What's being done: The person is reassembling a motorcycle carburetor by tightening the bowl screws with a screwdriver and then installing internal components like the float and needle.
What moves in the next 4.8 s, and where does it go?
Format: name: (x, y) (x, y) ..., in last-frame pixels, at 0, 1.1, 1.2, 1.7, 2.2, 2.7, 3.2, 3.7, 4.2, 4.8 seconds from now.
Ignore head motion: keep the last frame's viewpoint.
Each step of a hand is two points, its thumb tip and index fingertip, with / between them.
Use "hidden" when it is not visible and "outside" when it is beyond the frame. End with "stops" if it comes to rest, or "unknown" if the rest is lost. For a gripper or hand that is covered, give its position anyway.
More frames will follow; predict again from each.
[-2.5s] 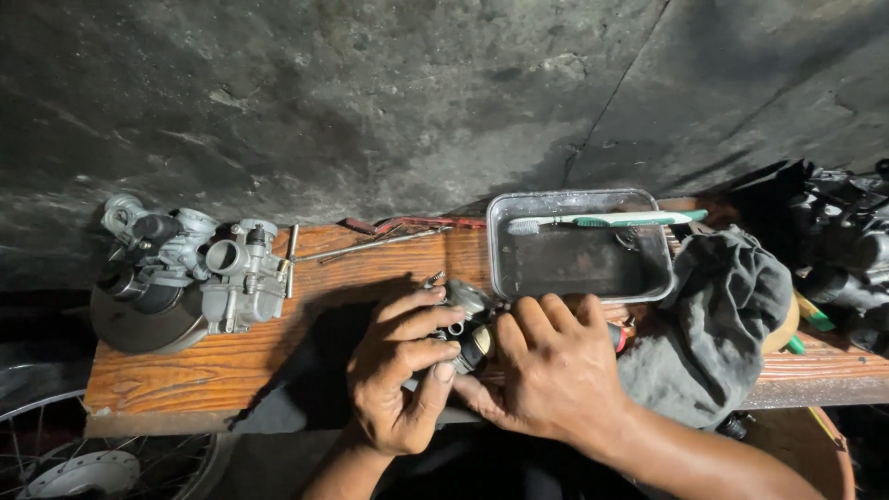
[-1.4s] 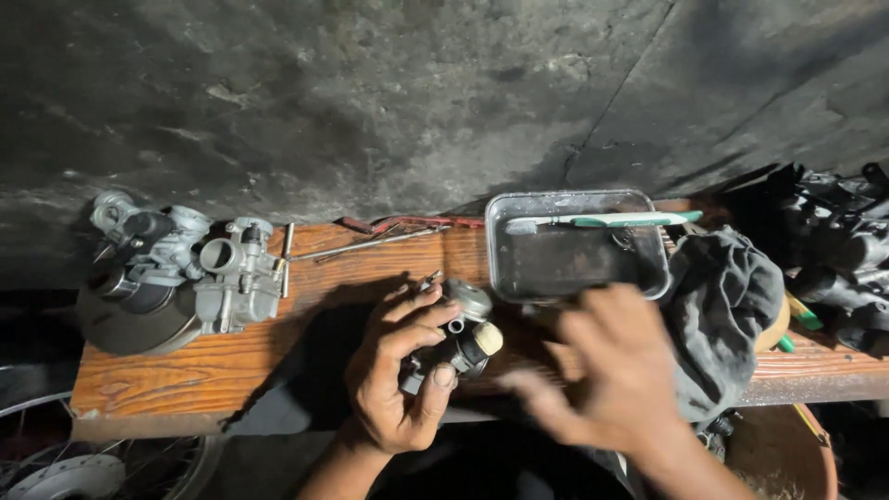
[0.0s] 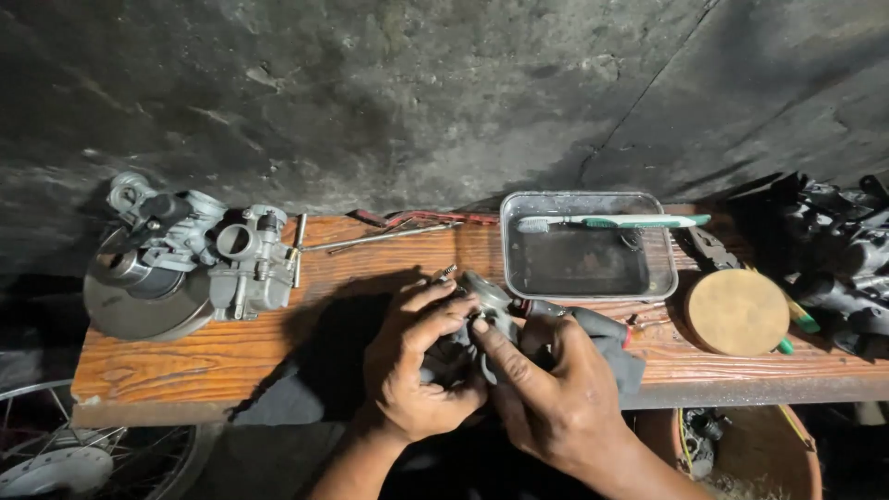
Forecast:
metal carburetor with cream-colored cap: (461, 328) (463, 329) (461, 330) (464, 332) (475, 336) (486, 333) (486, 338) (489, 358) (499, 349) (493, 337)
crumpled gray rag: (563, 350) (571, 354) (571, 353) (576, 408) (739, 338) (719, 324) (757, 322) (834, 304) stops
left hand: (481, 354)/(459, 319) (484, 369)/(453, 320) (490, 365)/(454, 320) (493, 363)/(460, 324) (495, 369)/(464, 324) (525, 371)/(487, 305) (494, 357)/(476, 311) (467, 398)/(427, 328) (474, 399)/(451, 299) (464, 377)/(453, 291)
right hand: (493, 371)/(485, 324) (502, 381)/(502, 327) (500, 390)/(500, 339) (605, 410)/(603, 363) (808, 306)/(844, 258) (718, 293)/(769, 242) (769, 311)/(813, 280) (542, 446)/(565, 349) (516, 421)/(584, 333) (513, 394)/(573, 318)

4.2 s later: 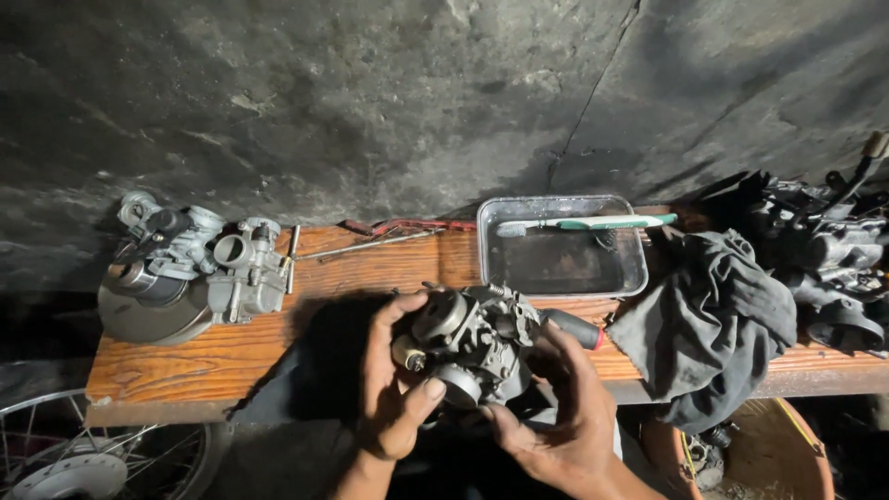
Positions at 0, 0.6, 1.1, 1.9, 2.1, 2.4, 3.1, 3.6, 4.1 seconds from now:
left hand: (436, 386)/(421, 297) (432, 369)/(425, 291) (432, 347)/(427, 276) (424, 345)/(427, 283) (410, 350)/(437, 281) (407, 348)/(444, 283) (407, 321)/(447, 283) (385, 338)/(387, 308) (593, 418)/(578, 351)
right hand: (489, 415)/(553, 330) (487, 390)/(540, 315) (474, 398)/(528, 321) (620, 307)/(643, 274) (622, 296)/(641, 287) (629, 299)/(650, 287) (646, 297)/(656, 282) (674, 297)/(698, 288) (613, 372)/(627, 367)

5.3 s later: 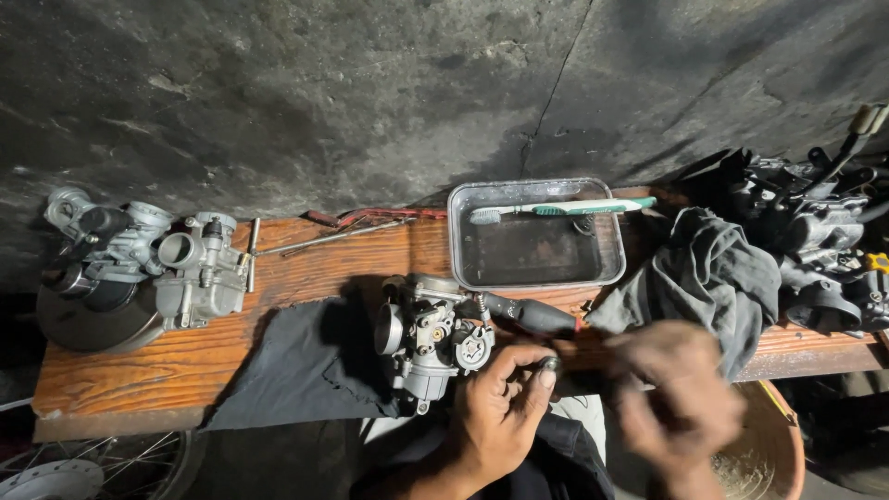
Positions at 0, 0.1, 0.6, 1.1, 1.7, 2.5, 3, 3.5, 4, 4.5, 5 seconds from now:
crumpled gray rag: (697, 289) (697, 289) (673, 304) (644, 350) (646, 348) (644, 346) (654, 351) stops
right hand: (627, 380)/(620, 360) (703, 319)/(702, 308) (713, 293)/(747, 271) (571, 385)/(584, 363) (572, 362)/(574, 357) (564, 357)/(569, 354) (590, 354)/(587, 346) (568, 353)/(573, 350) (580, 358)/(584, 349) (578, 354)/(584, 349) (577, 366)/(582, 353)

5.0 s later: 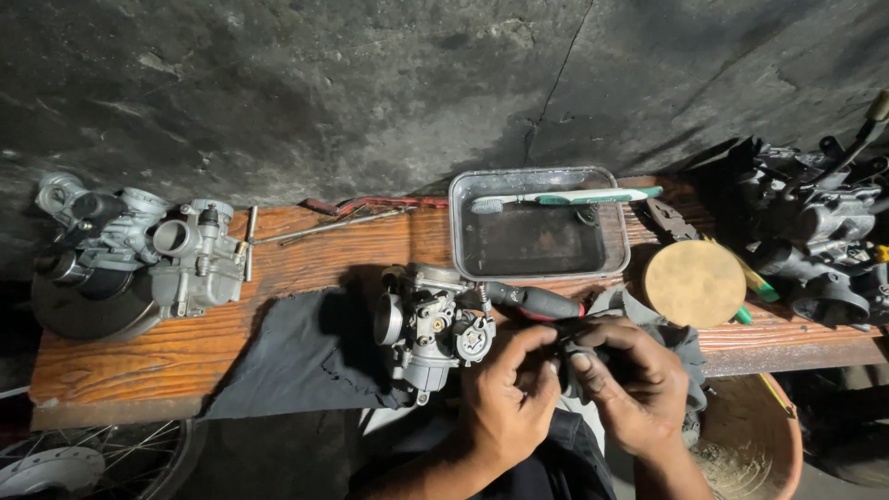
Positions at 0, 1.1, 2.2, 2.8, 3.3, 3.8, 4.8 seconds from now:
crumpled gray rag: (658, 339) (673, 314) (676, 308) stops
small round black cap: (560, 350) (559, 355) (526, 401) (456, 309) (446, 305) (447, 308) hidden
left hand: (550, 365)/(555, 338) (556, 362)/(563, 340) (521, 407)/(520, 393) (430, 362)/(385, 326) (431, 349)/(383, 310) (429, 338)/(386, 307) (434, 336)/(386, 306)
right hand: (578, 358)/(584, 344) (755, 249)/(787, 257) (535, 410)/(532, 388) (463, 324)/(467, 316) (455, 319)/(450, 315) (457, 320)/(448, 321) (481, 363)/(443, 320)

